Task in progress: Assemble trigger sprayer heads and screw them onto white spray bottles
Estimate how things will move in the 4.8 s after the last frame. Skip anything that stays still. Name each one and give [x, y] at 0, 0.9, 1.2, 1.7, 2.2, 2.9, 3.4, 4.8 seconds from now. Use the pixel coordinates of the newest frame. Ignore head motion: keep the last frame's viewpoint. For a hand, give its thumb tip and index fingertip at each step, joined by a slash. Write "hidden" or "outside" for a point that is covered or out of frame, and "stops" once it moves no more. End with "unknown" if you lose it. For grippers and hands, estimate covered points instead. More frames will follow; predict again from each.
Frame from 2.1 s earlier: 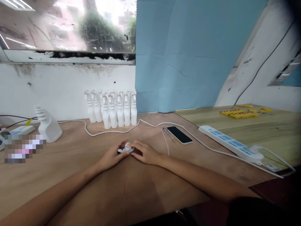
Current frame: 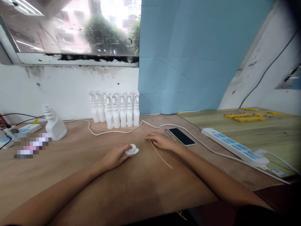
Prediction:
white trigger sprayer head: [132, 151] [132, 152] [132, 151] [130, 151] [132, 152] [130, 161] [152, 97] [140, 102]
thin white dip tube: [159, 154] [144, 121] [144, 121] [135, 127] [130, 134] [132, 137] hidden hidden
white spray bottle: [56, 125] [56, 125] [56, 125] [56, 125] [56, 125] [57, 125] [89, 115] [112, 131]
left hand: [131, 155]/[132, 151] [131, 156]/[133, 148] [131, 156]/[134, 147] [131, 155]/[132, 148] [132, 158]/[131, 150] [65, 120]/[60, 118] [83, 122]/[87, 123] [108, 135]/[113, 137]
right hand: [154, 141]/[145, 141] [135, 139]/[136, 141] [135, 139]/[136, 141] [132, 144]/[133, 148] [139, 155]/[131, 143] [136, 162]/[127, 156] [149, 108]/[147, 101] [139, 108]/[136, 105]

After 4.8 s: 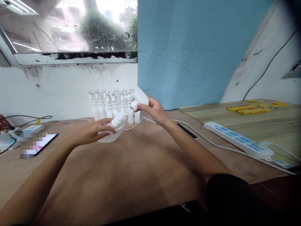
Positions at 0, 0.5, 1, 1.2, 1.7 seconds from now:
white trigger sprayer head: [140, 98] [131, 108] stops
white spray bottle: [113, 128] [130, 139] [128, 140] stops
left hand: [109, 133]/[114, 135] [121, 130]/[124, 128] [124, 110]/[128, 103] stops
right hand: [138, 104]/[136, 101] [129, 115]/[128, 112] [129, 115]/[126, 113] [127, 116]/[125, 116] [124, 117]/[125, 111]

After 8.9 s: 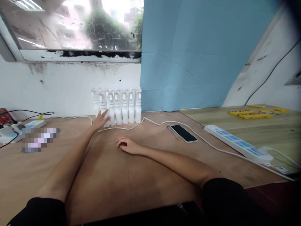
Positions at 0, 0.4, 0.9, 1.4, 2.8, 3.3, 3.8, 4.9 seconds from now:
white trigger sprayer head: [103, 96] [66, 71] [146, 95] [141, 102] [163, 79] [152, 87] [141, 110] [144, 123]
thin white dip tube: hidden hidden hidden hidden [145, 113] [145, 122] [161, 134] [175, 149]
white spray bottle: [106, 116] [91, 100] [129, 115] [130, 125] [75, 117] hidden hidden [66, 118]
left hand: [110, 117]/[108, 112] [94, 102]/[90, 97] [126, 122]/[125, 114] [137, 124]/[129, 117] [79, 110]/[73, 111] unknown
right hand: [121, 147]/[118, 149] [123, 130]/[118, 127] [138, 104]/[142, 97] [133, 108]/[139, 106] [160, 88]/[155, 87] [152, 95]/[148, 93] [144, 110]/[149, 115] [146, 125]/[144, 123]

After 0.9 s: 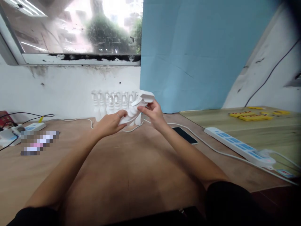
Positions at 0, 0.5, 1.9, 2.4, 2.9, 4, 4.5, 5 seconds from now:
white trigger sprayer head: [145, 98] [140, 104] [162, 82] [151, 89] [140, 112] [144, 125] [126, 143] [123, 144]
thin white dip tube: hidden hidden [143, 117] [143, 126] [159, 137] [174, 153] [174, 152] [169, 149]
white spray bottle: [128, 117] [129, 128] [74, 120] hidden hidden [66, 120] stops
left hand: [125, 124]/[124, 116] [136, 127]/[129, 120] [79, 112]/[73, 113] unknown
right hand: [137, 107]/[141, 100] [132, 110]/[138, 108] [158, 91]/[154, 90] [151, 98]/[147, 96] [144, 113]/[148, 118] [146, 128]/[144, 126] [150, 133]/[153, 135] unknown

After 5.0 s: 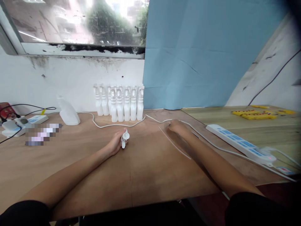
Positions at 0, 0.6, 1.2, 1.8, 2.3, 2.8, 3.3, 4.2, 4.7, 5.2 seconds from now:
slim gray screwdriver: hidden [158, 120] [142, 133] [143, 140] [143, 137] [146, 143] [143, 146] [143, 151] [142, 154] [141, 151]

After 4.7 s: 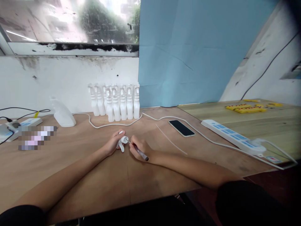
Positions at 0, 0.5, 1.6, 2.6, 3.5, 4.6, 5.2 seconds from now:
white trigger sprayer head: [123, 143] [123, 140] [121, 143] [120, 141] [121, 140] [126, 136] [131, 134]
slim gray screwdriver: [140, 152] [138, 149] [142, 139] [140, 151] [143, 146] [162, 125] [157, 124]
small white ring gasket: hidden hidden hidden hidden [124, 136] [145, 130] [149, 129]
left hand: [126, 132]/[123, 136] [125, 131]/[123, 134] [126, 134]/[123, 136] [125, 130]/[124, 137] [125, 129]/[125, 137] [129, 137]/[126, 129] [132, 145]/[135, 136]
right hand: [130, 146]/[133, 147] [131, 143]/[133, 144] [129, 139]/[134, 140] [128, 146]/[124, 143] [132, 141]/[132, 141] [151, 120]/[151, 124] [149, 121]/[150, 127]

